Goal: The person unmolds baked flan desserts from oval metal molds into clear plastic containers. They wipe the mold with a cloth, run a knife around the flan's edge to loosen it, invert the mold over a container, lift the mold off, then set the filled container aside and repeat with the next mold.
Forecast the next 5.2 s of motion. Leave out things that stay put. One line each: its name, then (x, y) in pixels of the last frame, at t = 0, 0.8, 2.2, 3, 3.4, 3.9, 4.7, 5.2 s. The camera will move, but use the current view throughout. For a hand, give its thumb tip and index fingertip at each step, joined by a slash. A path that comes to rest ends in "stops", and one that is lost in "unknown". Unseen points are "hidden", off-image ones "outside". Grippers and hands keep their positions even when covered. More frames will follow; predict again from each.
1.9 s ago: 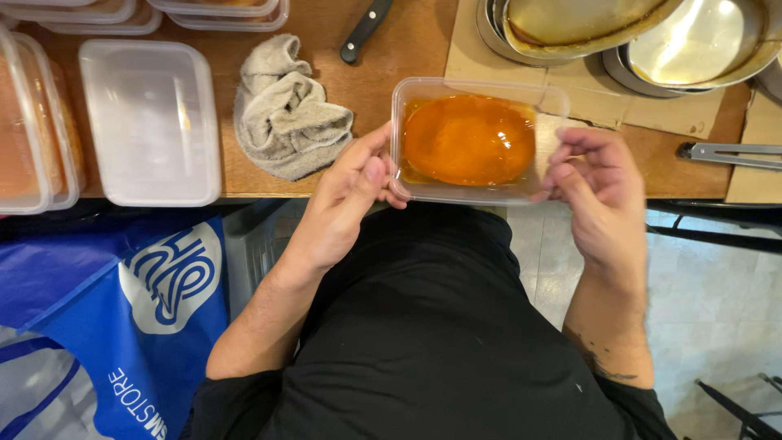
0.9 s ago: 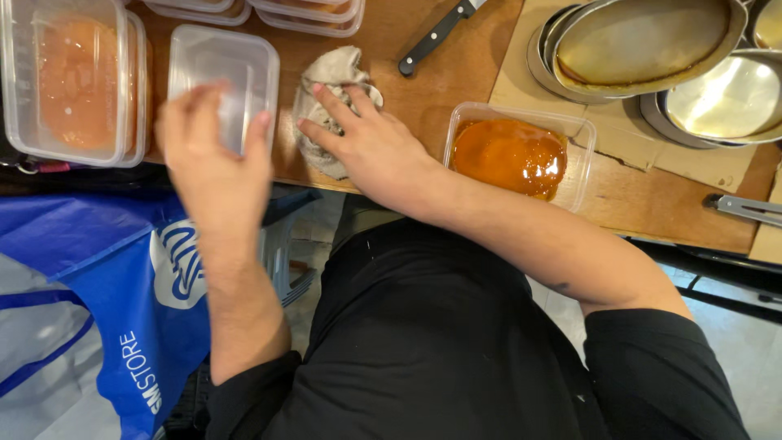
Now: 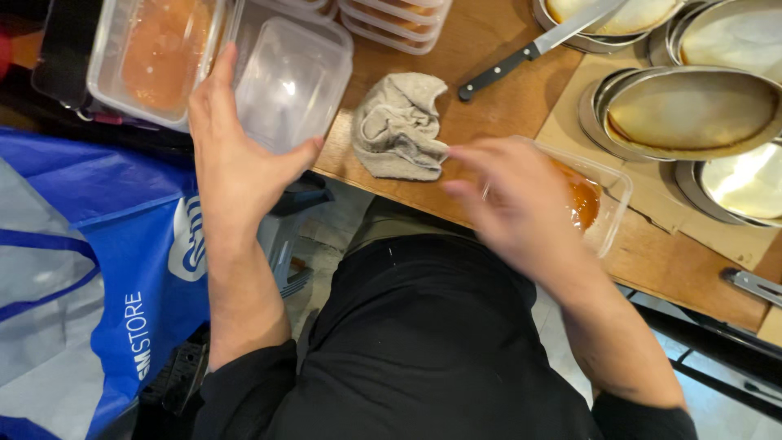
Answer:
clear plastic container with caramel flan: (572, 199) (553, 208) (564, 212) (567, 212) (566, 211) (516, 221) (523, 190) (517, 194)
clear plastic lid: (288, 83) (583, 202) (590, 210) (599, 211) (596, 210) (538, 220) (536, 187) (531, 190)
left hand: (318, 143)/(231, 46) (497, 241)/(584, 167) (540, 259)/(582, 159) (538, 260)/(584, 159) (542, 260)/(580, 157) (493, 194)/(489, 173) (486, 184)/(479, 172) (475, 241)/(465, 223)
right hand: (460, 185)/(460, 151) (606, 232)/(615, 212) (631, 198)/(614, 186) (623, 172)/(596, 186) (616, 202)/(601, 205) (549, 242)/(543, 241) (563, 188)/(562, 182) (536, 250)/(539, 248)

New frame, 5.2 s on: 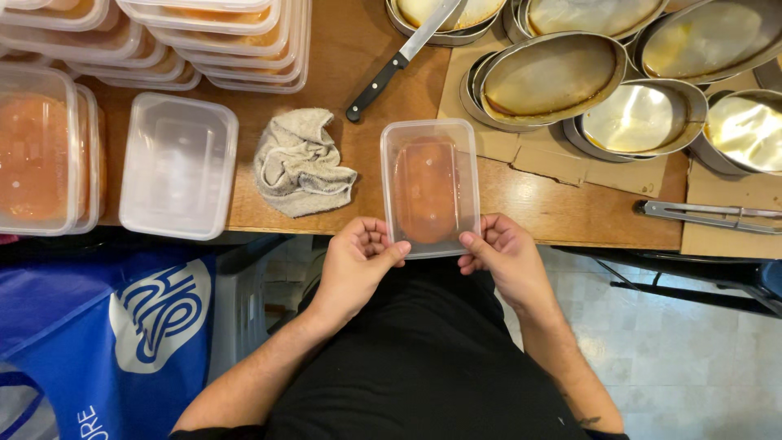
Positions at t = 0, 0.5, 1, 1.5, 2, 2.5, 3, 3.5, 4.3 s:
clear plastic container with caramel flan: (429, 192) (426, 186) (443, 187) (441, 187) (448, 175) (450, 184) (265, 167) outside (16, 150)
clear plastic lid: (430, 188) (426, 182) (443, 183) (441, 183) (449, 173) (452, 181) (262, 160) outside (7, 147)
left hand: (406, 247)/(394, 232) (406, 244)/(391, 228) (442, 203)/(446, 160) (446, 203)/(451, 137) (395, 180)/(381, 134) (379, 205)/(369, 204) (152, 250)/(154, 233) outside (7, 197)/(3, 211)
right hand: (468, 236)/(471, 233) (477, 224)/(474, 225) (473, 203)/(495, 164) (429, 219)/(480, 155) (489, 204)/(524, 176) (508, 203)/(503, 208) (447, 199)/(442, 189) (415, 196)/(417, 186) (307, 196)/(286, 166)

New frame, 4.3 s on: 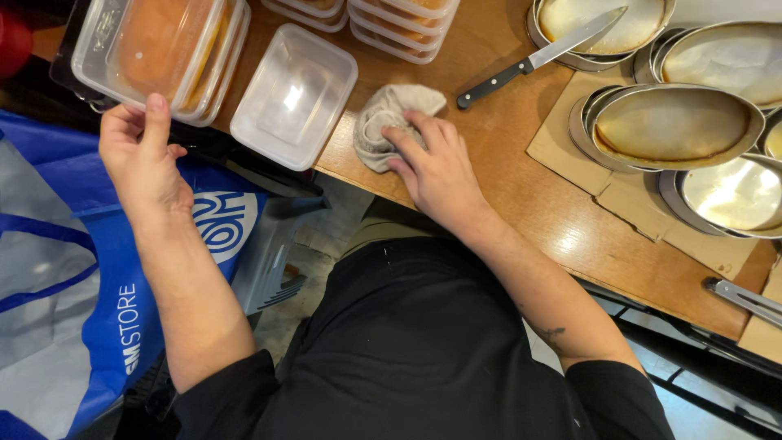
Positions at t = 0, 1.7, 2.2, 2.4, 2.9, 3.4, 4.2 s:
crumpled gray cloth: (393, 125) (409, 112) (409, 104) (403, 107) (383, 93) (381, 96) (375, 118)
black-handled knife: (532, 61) (532, 61) (532, 61) (532, 61) (532, 61) (520, 63) (662, 159)
oval metal mold with yellow flan: hidden outside outside (581, 187) (491, 172) (490, 177) (494, 179)
left hand: (152, 78)/(141, 89) (428, 133)/(428, 123) (422, 133)/(437, 108) (420, 137)/(435, 118) (405, 121)/(410, 101) (399, 130)/(408, 104) (470, 225)/(489, 111)
right hand: (390, 166)/(385, 131) outside outside (601, 226)/(610, 128) (470, 202)/(490, 102) (501, 71)/(494, 52) (636, 145)/(688, 139)

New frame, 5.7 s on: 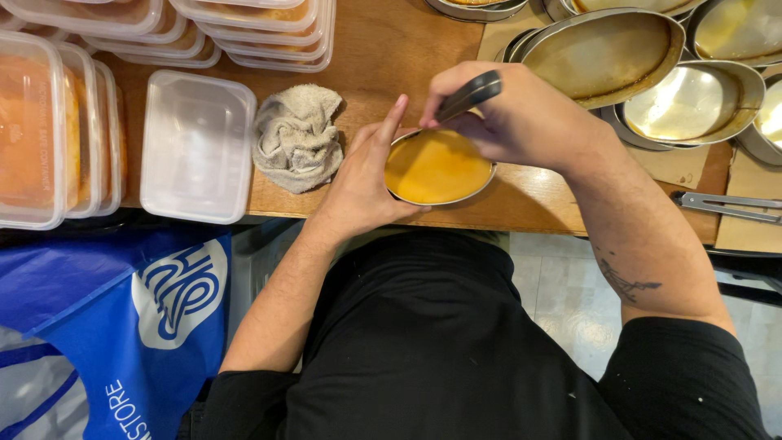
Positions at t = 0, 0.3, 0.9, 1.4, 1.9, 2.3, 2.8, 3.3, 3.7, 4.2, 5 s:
black-handled knife: (455, 105) (475, 111) (479, 101) (466, 112) (437, 121) (418, 140) (412, 146) (407, 151) (431, 156) (432, 148) (444, 135)
oval metal mold with yellow flan: (440, 166) (440, 167) (440, 171) (441, 183) (445, 196) (447, 196) (445, 195) (461, 189) (450, 184) (442, 186) (432, 193)
left hand: (425, 210)/(399, 97) (424, 210)/(400, 100) (434, 146)/(444, 103) (413, 161)/(438, 137) (430, 160)/(438, 143) (411, 173)/(414, 157) (412, 156)/(415, 150) (416, 173)/(418, 154) (402, 183)/(412, 161) (399, 172)/(414, 161) (411, 161)/(425, 152)
right hand: (453, 135)/(431, 114) (468, 132)/(462, 113) (476, 126)/(474, 101) (471, 140)/(463, 123) (447, 147)/(433, 130) (444, 153)/(417, 138) (445, 155)/(404, 141) (442, 165)/(404, 158) (459, 166)/(424, 150) (438, 163)/(421, 149) (451, 154)/(437, 140)

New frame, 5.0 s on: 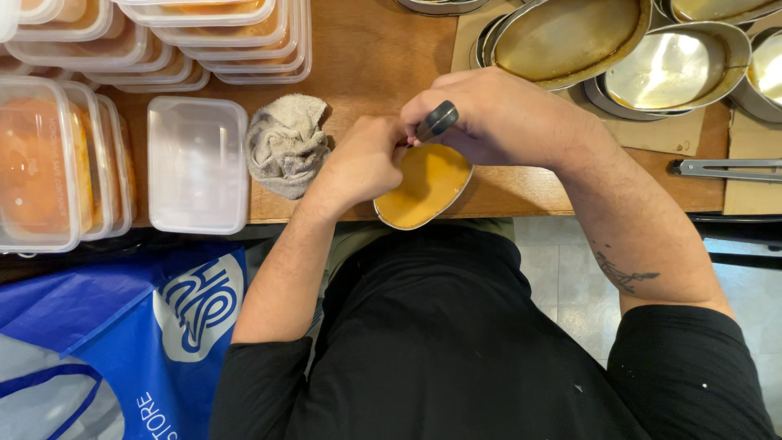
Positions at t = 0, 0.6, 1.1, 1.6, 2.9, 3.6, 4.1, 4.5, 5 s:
black-handled knife: (429, 126) (417, 121) (410, 122) (397, 134) (428, 118) (421, 111) (415, 116) (404, 113) (406, 138)
left hand: (398, 154)/(412, 143) (411, 135)/(413, 132) (400, 160)/(405, 142) (391, 155)/(390, 152) (371, 200)/(367, 181) (380, 177)/(387, 170) (394, 144)/(411, 130) (386, 159)/(382, 150) (379, 155)/(394, 139)
right hand: (429, 140)/(412, 127) (426, 133)/(405, 121) (424, 132)/(398, 124) (428, 139)/(391, 128) (429, 143)/(417, 124) (429, 139)/(417, 118) (420, 133)/(413, 122) (405, 138)/(398, 120) (420, 145)/(396, 133)

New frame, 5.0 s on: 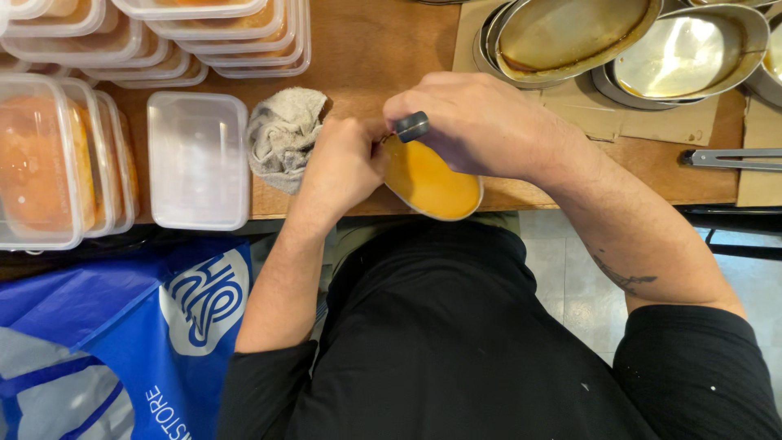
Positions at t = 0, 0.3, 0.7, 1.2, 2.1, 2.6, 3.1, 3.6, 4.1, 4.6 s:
crumpled gray cloth: (286, 137) (286, 137) (286, 137) (286, 137) (286, 137) (299, 117) (284, 119) (268, 126) stops
black-handled knife: (407, 130) (426, 121) (459, 112) (494, 85) (401, 26) (409, 12) stops
oval metal mold with yellow flan: (430, 176) (424, 168) (421, 161) (421, 156) (459, 151) stops
empty clear plastic container: hidden hidden hidden hidden hidden hidden hidden hidden outside (448, 162)
left hand: (380, 148)/(395, 131) (371, 166)/(373, 149) (369, 167)/(368, 153) (370, 169)/(364, 149) (337, 164)/(323, 134) (295, 144)/(288, 128) (197, 124)/(156, 97) outside outside (351, 138)/(360, 120)
right hand: (421, 136)/(396, 125) (423, 138)/(415, 118) (451, 133)/(444, 110) (477, 115)/(481, 88) (397, 28)/(393, 17) (369, 94)/(360, 57) (317, 121)/(274, 91) (351, 189)/(313, 119) (413, 191)/(427, 123) (482, 207)/(471, 128)

